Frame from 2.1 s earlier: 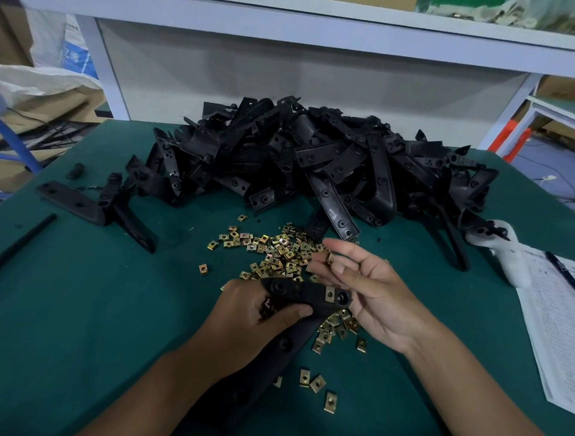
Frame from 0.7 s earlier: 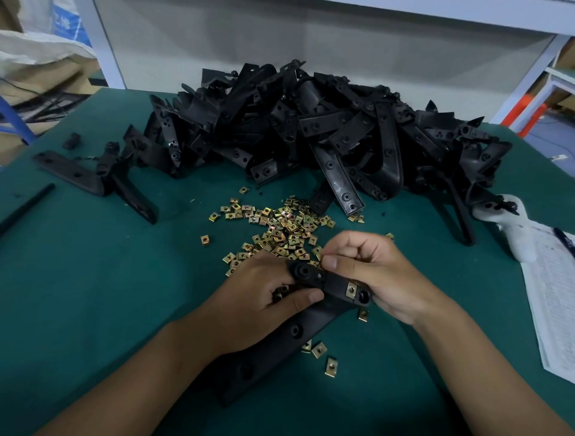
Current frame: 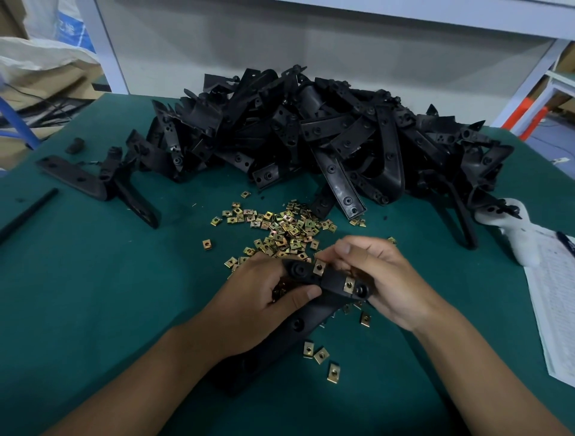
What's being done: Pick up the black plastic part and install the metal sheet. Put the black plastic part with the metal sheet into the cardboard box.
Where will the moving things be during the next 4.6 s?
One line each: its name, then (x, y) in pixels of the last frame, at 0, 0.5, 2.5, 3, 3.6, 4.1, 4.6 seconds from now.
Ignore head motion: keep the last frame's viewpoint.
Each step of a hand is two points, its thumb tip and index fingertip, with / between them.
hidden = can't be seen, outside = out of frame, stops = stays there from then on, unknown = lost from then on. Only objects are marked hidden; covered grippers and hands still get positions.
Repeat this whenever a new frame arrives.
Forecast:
black plastic bracket: (295, 324) (291, 306) hidden hidden hidden hidden hidden
black plastic bracket: hidden hidden hidden hidden (324, 125) (287, 132) (297, 209)
brass metal clip: (320, 268) (305, 256) hidden hidden hidden hidden hidden
left hand: (320, 282)/(328, 274) (307, 268)/(308, 246) unknown
right hand: (329, 247)/(318, 258) (347, 228)/(334, 236) unknown

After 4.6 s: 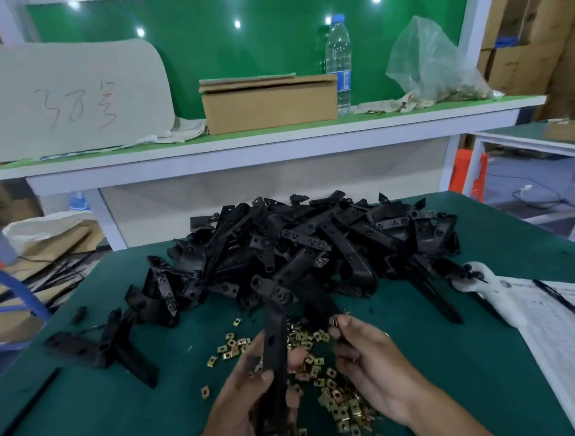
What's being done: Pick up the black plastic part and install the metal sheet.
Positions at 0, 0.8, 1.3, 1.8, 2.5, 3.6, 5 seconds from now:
black plastic bracket: (275, 346) (270, 405) (269, 420) (269, 422) (265, 418) (273, 422) (281, 435)
brass metal clip: (336, 321) (314, 341) (303, 363) (302, 366) (292, 365) (308, 384) (324, 400)
brass metal clip: hidden hidden hidden hidden hidden (335, 370) (305, 359)
left hand: (282, 423)/(282, 330) (290, 387)/(264, 353) (290, 387)/(266, 345) (293, 380)/(267, 357) (288, 371)/(264, 358) (301, 394)/(277, 362) (291, 377)/(294, 366)
right hand: (337, 320)/(328, 325) (317, 349)/(310, 339) (304, 366)/(305, 360) (302, 364)/(299, 364) (323, 376)/(291, 349) (322, 355)/(304, 346) (308, 360)/(299, 349)

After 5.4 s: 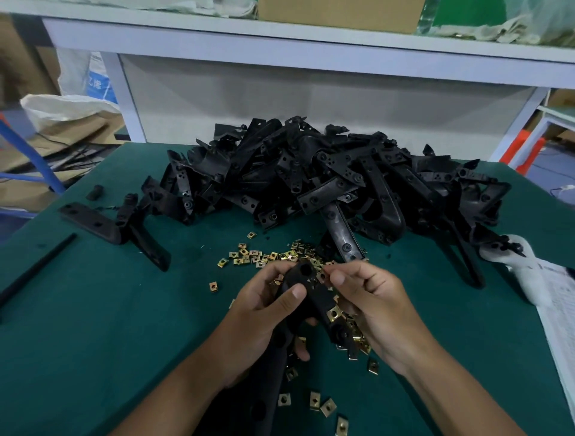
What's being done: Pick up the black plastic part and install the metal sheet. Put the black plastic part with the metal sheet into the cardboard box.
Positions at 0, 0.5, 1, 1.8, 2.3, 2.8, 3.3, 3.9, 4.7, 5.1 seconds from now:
black plastic bracket: (282, 337) (279, 333) (312, 311) hidden hidden hidden hidden hidden hidden hidden
black plastic bracket: (341, 232) (341, 232) (341, 232) (341, 232) (341, 232) (341, 232) (338, 206) (284, 267) (300, 321) (304, 338)
brass metal clip: (334, 313) (328, 308) (328, 262) outside hidden hidden hidden hidden hidden hidden
brass metal clip: (323, 275) (308, 277) (294, 258) outside hidden hidden hidden hidden hidden hidden
left hand: (304, 290)/(308, 278) (297, 282)/(299, 274) (288, 271)/(284, 266) outside outside (320, 287)/(320, 282) (262, 253)/(272, 262) (255, 243)/(266, 246) (298, 282)/(302, 271) (314, 299)/(315, 284)
right hand: (330, 276)/(320, 271) (332, 277)/(310, 266) (337, 275)/(334, 252) unknown

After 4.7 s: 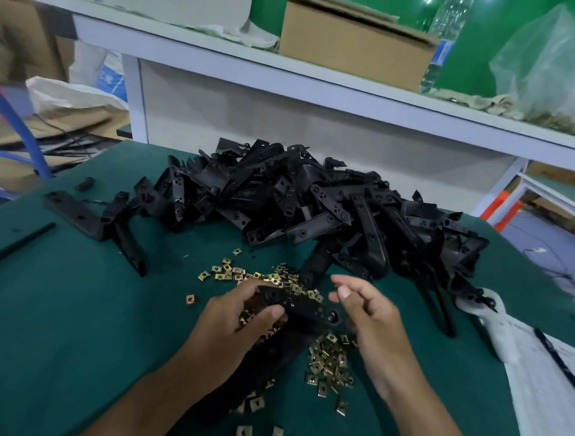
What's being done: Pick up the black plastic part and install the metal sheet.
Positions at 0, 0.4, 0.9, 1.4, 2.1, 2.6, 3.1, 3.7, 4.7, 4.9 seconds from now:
black plastic bracket: (274, 349) (276, 368) (272, 376) (272, 360) (264, 357) (263, 363) (263, 361) (264, 352) stops
brass metal clip: hidden (312, 303) (304, 312) (296, 306) (286, 303) (283, 307) (283, 309) (277, 297) stops
brass metal clip: hidden hidden hidden hidden (342, 336) (336, 330) hidden hidden (330, 292) (328, 296)
left hand: (278, 307)/(284, 297) (292, 327)/(295, 312) (295, 333)/(297, 324) (285, 317)/(293, 296) (283, 313)/(284, 275) (289, 324)/(288, 289) (288, 327)/(291, 298) (284, 315)/(281, 289) (280, 311)/(286, 287) (283, 311)/(287, 289)
right hand: (340, 286)/(330, 277) (317, 304)/(307, 296) (309, 308)/(300, 304) (345, 315)/(328, 281) (334, 324)/(326, 286) (330, 318)/(325, 284) (344, 287)/(332, 280) (330, 304)/(320, 289) (330, 296)/(321, 294) (330, 299)/(321, 288)

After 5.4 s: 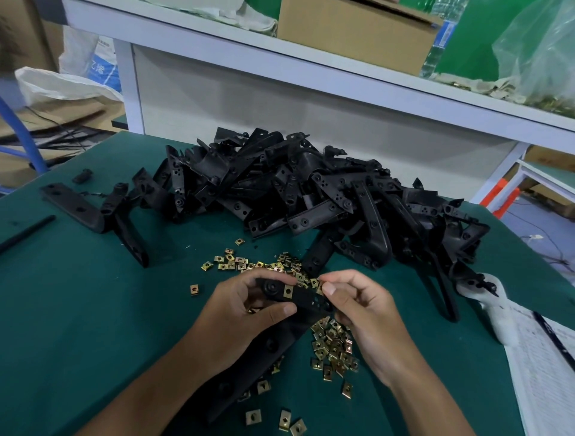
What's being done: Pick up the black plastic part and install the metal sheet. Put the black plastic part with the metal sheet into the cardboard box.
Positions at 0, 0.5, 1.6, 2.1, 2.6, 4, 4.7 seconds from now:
black plastic bracket: (270, 345) (271, 349) (269, 344) (269, 341) (304, 348) hidden hidden
black plastic bracket: (314, 217) (314, 217) (314, 217) (314, 217) (314, 217) (314, 217) (320, 192)
brass metal clip: (288, 291) (291, 295) (286, 288) (281, 283) (309, 284) hidden hidden
brass metal clip: (321, 289) (320, 293) (318, 291) (311, 290) (347, 291) hidden hidden
left hand: (295, 307)/(297, 284) (297, 311)/(300, 288) (293, 303)/(295, 280) (286, 301)/(287, 278) (319, 306)/(312, 283) (350, 327)/(380, 356) (333, 197)/(345, 175)
right hand: (325, 287)/(317, 281) (320, 290)/(314, 289) (327, 283)/(315, 285) (310, 304)/(305, 286) (342, 312)/(346, 284) (378, 327)/(388, 310) (294, 321)/(294, 328)

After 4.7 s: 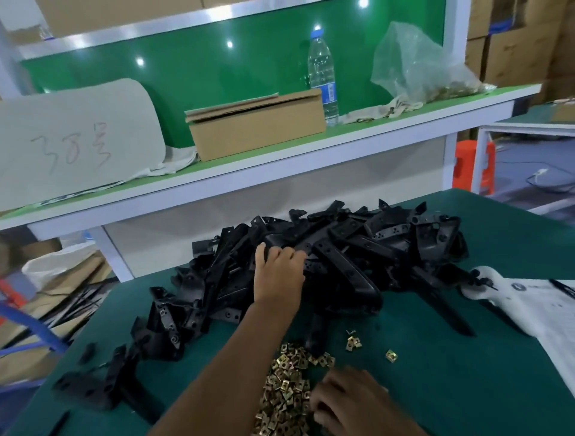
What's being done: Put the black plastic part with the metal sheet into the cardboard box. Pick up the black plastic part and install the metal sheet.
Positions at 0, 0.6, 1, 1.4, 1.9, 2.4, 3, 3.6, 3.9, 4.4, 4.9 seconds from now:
black plastic bracket: (292, 265) (209, 345) (225, 374) (243, 406) outside (299, 434) outside outside outside outside outside
brass metal clip: hidden (328, 358) (333, 343) (345, 348) (358, 349) hidden hidden hidden (341, 344) (335, 354) (329, 363)
left hand: (303, 267)/(304, 243) (194, 339)/(198, 326) unknown
right hand: (310, 422)/(317, 426) (329, 354)/(325, 355) (339, 348)/(329, 348) (347, 349)/(345, 347) (355, 356)/(355, 350) (347, 370)/(339, 345) (336, 355)/(318, 336) (346, 336)/(335, 340) (341, 342)/(341, 348) (328, 362)/(327, 359) (329, 361)/(316, 359)

